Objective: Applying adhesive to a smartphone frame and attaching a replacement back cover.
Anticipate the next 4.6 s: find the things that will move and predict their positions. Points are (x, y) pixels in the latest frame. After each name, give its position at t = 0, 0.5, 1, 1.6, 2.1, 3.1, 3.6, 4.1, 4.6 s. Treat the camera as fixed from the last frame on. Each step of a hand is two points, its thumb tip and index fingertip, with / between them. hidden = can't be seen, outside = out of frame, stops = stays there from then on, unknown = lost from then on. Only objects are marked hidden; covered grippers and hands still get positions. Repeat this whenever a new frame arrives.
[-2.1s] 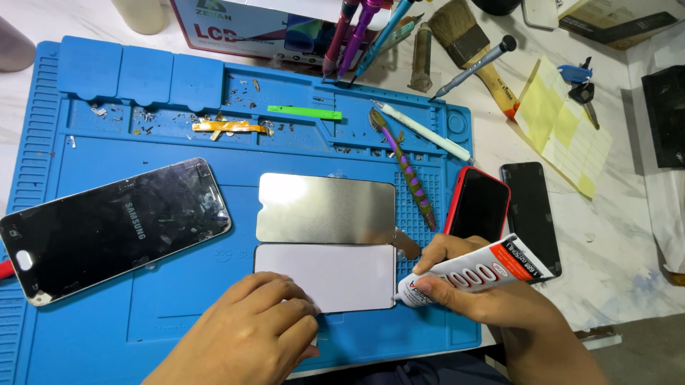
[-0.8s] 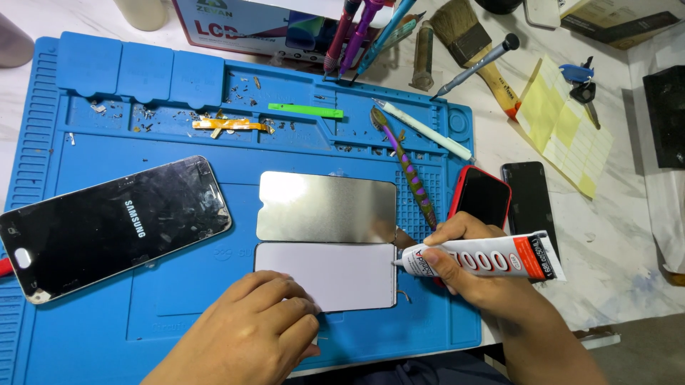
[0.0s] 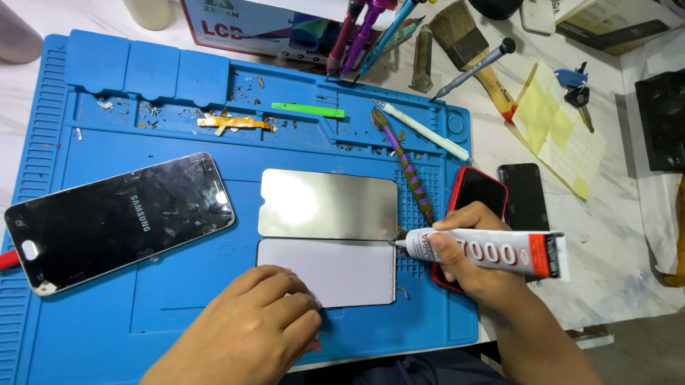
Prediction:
B-7000 glue tube: (484, 252) (520, 360) (371, 338) (396, 328) (360, 299) (357, 286) (359, 267) (357, 259) (357, 252)
left hand: (325, 334)/(309, 328) outside outside outside outside outside (249, 341)/(222, 344) (265, 322)/(250, 316) (268, 319)/(249, 318)
right hand: (431, 240)/(435, 249) (458, 327)/(457, 322) (318, 323)/(331, 301) (334, 317)/(345, 294) (309, 307)/(314, 285) (307, 286)/(315, 264) (310, 272)/(317, 250) (306, 267)/(315, 246) (307, 253)/(317, 239)

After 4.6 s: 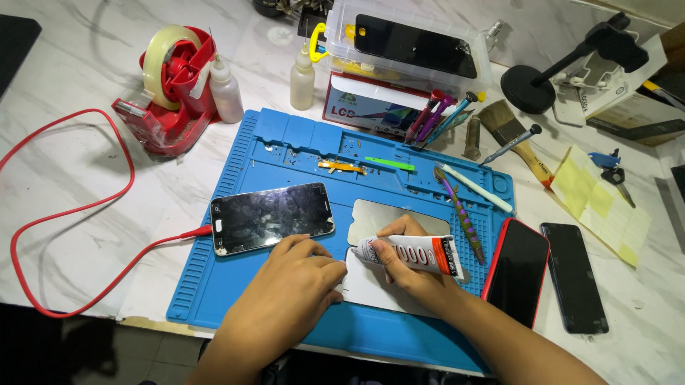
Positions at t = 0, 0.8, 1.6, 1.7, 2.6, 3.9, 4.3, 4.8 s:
B-7000 glue tube: (410, 253) (437, 253) (484, 263) (490, 266) (448, 271) (427, 252) (451, 262) (482, 273)
left hand: (339, 299)/(328, 292) (342, 294)/(331, 287) (341, 309)/(333, 299) (339, 309)/(334, 294) (362, 217)/(347, 218) (358, 225)/(372, 215) (359, 227)/(362, 226) (361, 227)/(353, 234)
right hand: (375, 249)/(382, 242) (402, 247)/(406, 245) (447, 257)/(450, 264) (456, 259)/(458, 267) (411, 259)/(413, 255) (396, 243)/(393, 241) (422, 250)/(418, 250) (451, 260)/(446, 257)

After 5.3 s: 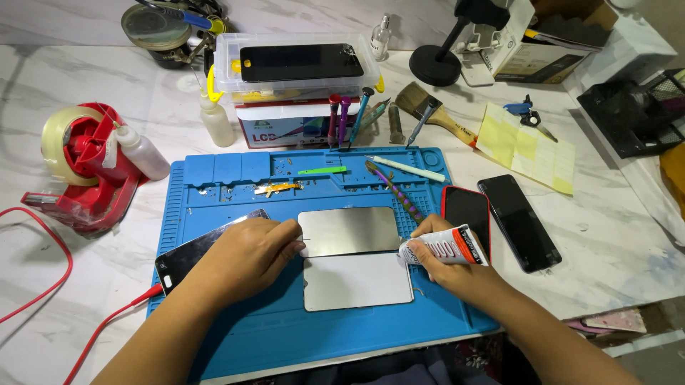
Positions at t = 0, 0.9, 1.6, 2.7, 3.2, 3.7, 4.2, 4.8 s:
B-7000 glue tube: (443, 248) (371, 294) (365, 298) (425, 298) (455, 299) (476, 300) (358, 292) (367, 298)
left hand: (300, 238)/(294, 248) (302, 254)/(288, 255) stops
right hand: (413, 245)/(412, 241) (330, 295)/(336, 290) (328, 297)/(333, 292) (386, 291)/(392, 290) (417, 289)/(421, 288) (424, 288)/(432, 281) (318, 298)/(324, 290) (331, 298)/(335, 294)

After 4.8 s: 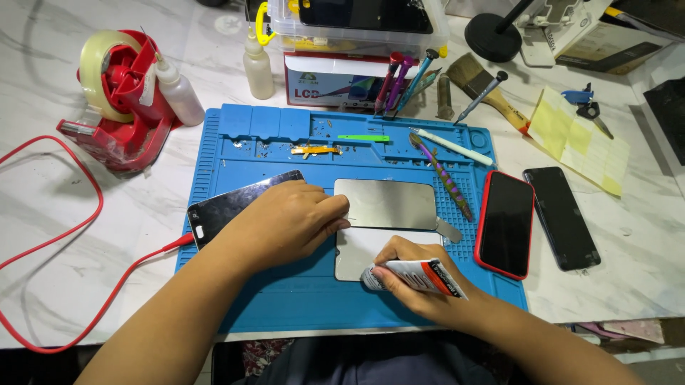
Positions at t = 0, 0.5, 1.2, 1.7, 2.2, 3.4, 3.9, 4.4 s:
B-7000 glue tube: (413, 277) (454, 279) (501, 288) (623, 323) (580, 322) (462, 251) (462, 255) (457, 289)
left hand: (347, 223)/(329, 222) (347, 222)/(327, 221) (343, 222)/(328, 220) (342, 222)/(343, 218) (352, 222)/(347, 221) (371, 250)/(378, 240) (371, 248)/(375, 239) (356, 253)/(369, 252)
right hand: (375, 272)/(377, 268) (412, 271)/(413, 273) (462, 274)/(466, 280) (552, 277)/(563, 280) (536, 306)/(563, 285) (442, 247)/(437, 232) (440, 251)/(437, 235) (422, 281)/(423, 259)

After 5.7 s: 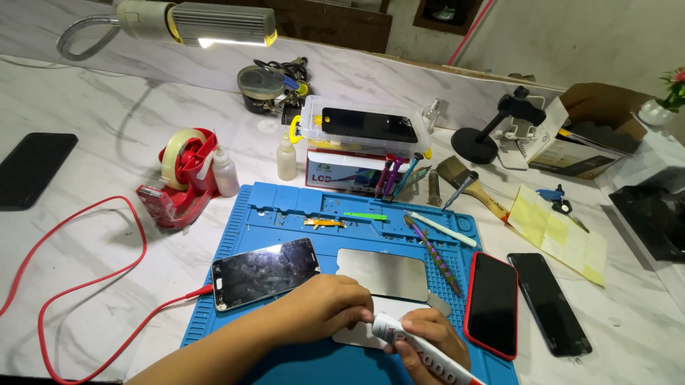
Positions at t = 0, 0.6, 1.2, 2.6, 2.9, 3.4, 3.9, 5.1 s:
B-7000 glue tube: (426, 355) (480, 272) (466, 254) stops
small white glue cap: hidden (494, 326) (510, 288) stops
silver metal back plate: (382, 274) (382, 274) (384, 273) (401, 285) (392, 319) (387, 322) stops
left hand: (371, 314)/(362, 321) (360, 278)/(364, 254) (335, 264)/(342, 253) (353, 262)/(363, 257) (343, 250)/(357, 243) (344, 256)/(350, 254) (345, 258)/(345, 259) (349, 319)/(342, 308)
right hand: (398, 344)/(403, 326) (482, 287)/(507, 253) (406, 292)/(402, 250) (424, 320)/(428, 290) (417, 351)/(406, 309) (410, 354)/(398, 313) (408, 355)/(396, 311) (405, 358)/(393, 313)

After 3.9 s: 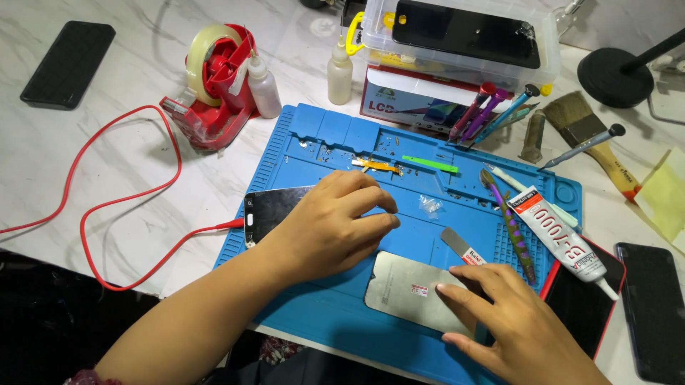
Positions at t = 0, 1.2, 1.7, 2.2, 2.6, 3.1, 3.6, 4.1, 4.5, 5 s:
silver metal back plate: (426, 294) (424, 292) (426, 291) (429, 291) (428, 290) (430, 294) (428, 300) (424, 304) (428, 308) (434, 313)
left hand: (388, 223)/(388, 226) (382, 286)/(376, 273) (368, 303)/(377, 278) (373, 298)/(381, 276) (376, 295)/(405, 280) (371, 297)/(393, 298) (397, 349)/(426, 318) (413, 377)/(426, 321) (415, 372)/(418, 297) (416, 340)/(399, 280)
right hand: (445, 338)/(441, 287) (441, 339)/(436, 289) (452, 339)/(443, 288) (475, 347)/(468, 285) (483, 333)/(464, 299) (484, 344)/(449, 329) (459, 357)/(437, 329) (470, 368)/(443, 335) (472, 365)/(461, 334) (494, 335)/(478, 336)

